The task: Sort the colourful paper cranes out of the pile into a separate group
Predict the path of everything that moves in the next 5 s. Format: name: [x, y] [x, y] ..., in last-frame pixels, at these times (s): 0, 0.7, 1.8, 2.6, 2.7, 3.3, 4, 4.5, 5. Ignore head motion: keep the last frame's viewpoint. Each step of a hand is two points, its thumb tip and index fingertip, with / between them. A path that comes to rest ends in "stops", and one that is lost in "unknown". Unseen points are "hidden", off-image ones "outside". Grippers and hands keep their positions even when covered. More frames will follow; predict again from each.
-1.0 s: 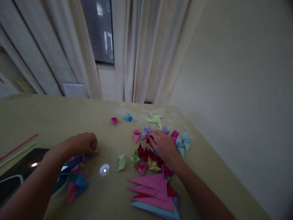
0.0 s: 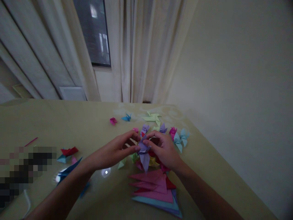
purple paper butterfly: [144, 152] [133, 138] [129, 135] stops
yellow paper crane: hidden [111, 115] [130, 133] [128, 160] [127, 164] [128, 161] stops
dark red paper crane: [69, 152] [69, 152] [69, 152] [69, 152] [69, 152] [119, 145] [135, 145] [118, 153] [118, 157]
light blue paper crane: [62, 159] [62, 159] [62, 159] [62, 159] [62, 159] [62, 159] [62, 159] [62, 159] [103, 142]
left hand: [141, 148]/[142, 145] [116, 120]/[113, 113] [133, 136]/[135, 129] [93, 137]/[94, 131] [79, 141]/[75, 134] [122, 149]/[123, 144] [137, 150]/[139, 145] [77, 150]/[79, 143] [109, 136]/[107, 138]
right hand: [142, 141]/[144, 142] [138, 131]/[139, 129] [134, 131]/[134, 129] [132, 165]/[133, 166] [132, 165]/[132, 166] [133, 154]/[134, 147] [141, 148]/[140, 142] [124, 153]/[121, 153] [122, 151]/[122, 143]

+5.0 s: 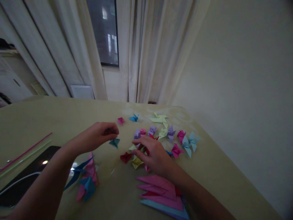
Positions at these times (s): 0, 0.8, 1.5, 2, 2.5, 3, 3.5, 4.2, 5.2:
light blue paper crane: [114, 142] [138, 142] [139, 148] stops
blue paper butterfly: [78, 171] [78, 171] [113, 163] [140, 155] [156, 137] [167, 143] stops
blue paper crane: [88, 186] [88, 186] [88, 186] [88, 186] [88, 186] [88, 186] [92, 179] [156, 147] [130, 166]
right hand: [132, 152]/[132, 143] [141, 145]/[140, 145] [141, 142]/[140, 141] [141, 149]/[139, 147] [158, 134]/[157, 135] [172, 139]/[168, 140] [169, 137]/[166, 138] [155, 152]/[156, 145] [132, 171]/[134, 165]

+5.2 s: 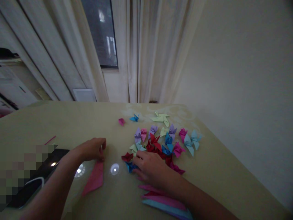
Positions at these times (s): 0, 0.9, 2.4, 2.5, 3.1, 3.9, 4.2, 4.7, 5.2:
pink paper airplane: [95, 177] [90, 186] [162, 183] stops
magenta paper crane: [121, 122] [121, 122] [126, 128] [125, 139] [125, 140] [124, 138] [126, 140] stops
small blue paper crane: [135, 118] [135, 118] [135, 118] [135, 118] [135, 118] [135, 118] [135, 118] [135, 118] [127, 125]
left hand: [99, 158]/[103, 151] [107, 164]/[111, 162] [128, 127]/[127, 130] [128, 135]/[128, 137] [129, 136]/[128, 137] [126, 139]/[126, 136] [128, 139]/[127, 136] [132, 116]/[132, 114] [126, 121]/[127, 121]
right hand: [133, 171]/[135, 166] [144, 149]/[146, 149] [152, 178]/[154, 176] [154, 176]/[154, 175] [153, 179]/[151, 182] [152, 180]/[150, 181] [151, 180]/[150, 181] [154, 175]/[154, 176] [164, 149]/[165, 149]

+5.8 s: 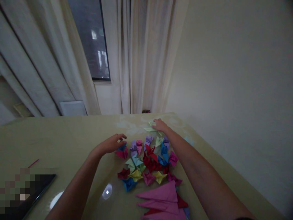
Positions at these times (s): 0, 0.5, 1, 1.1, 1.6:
purple paper butterfly: [134, 148] [134, 148] [136, 147] [137, 147] [141, 148]
magenta paper crane: [122, 154] [126, 153] [129, 154] stops
small blue paper crane: [122, 147] hidden hidden hidden [132, 149]
pale blue paper butterfly: [189, 142] [189, 142] [189, 151] [187, 152] [186, 158]
magenta paper butterfly: [177, 142] [177, 142] [177, 142] [176, 142] [171, 144]
left hand: [127, 142]/[126, 139] [137, 140]/[136, 139] [140, 139]/[141, 138] [142, 140]/[142, 138] [147, 138]/[148, 136]
right hand: [152, 126]/[153, 122] [165, 125]/[164, 123] [177, 130]/[172, 130] [174, 130]/[169, 130] [169, 134]/[162, 135]

